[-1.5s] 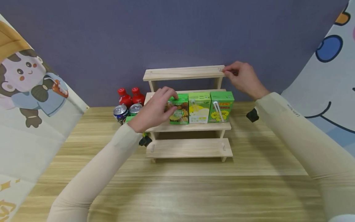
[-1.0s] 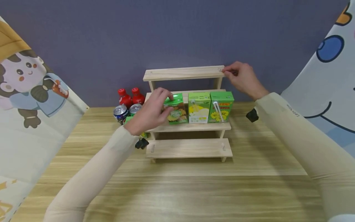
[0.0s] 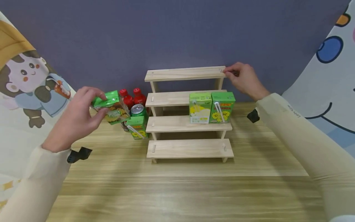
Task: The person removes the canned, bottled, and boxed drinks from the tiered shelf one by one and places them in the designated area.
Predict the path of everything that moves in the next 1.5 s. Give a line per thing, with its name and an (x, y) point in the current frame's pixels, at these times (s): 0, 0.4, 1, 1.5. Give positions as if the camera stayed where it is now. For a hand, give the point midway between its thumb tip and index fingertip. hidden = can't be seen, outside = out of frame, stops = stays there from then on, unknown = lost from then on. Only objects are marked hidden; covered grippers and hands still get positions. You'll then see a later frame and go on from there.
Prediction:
green and brown drink carton: (113, 108) (102, 126) (117, 134) (120, 132)
left hand: (105, 106) (96, 124) (113, 132) (114, 130)

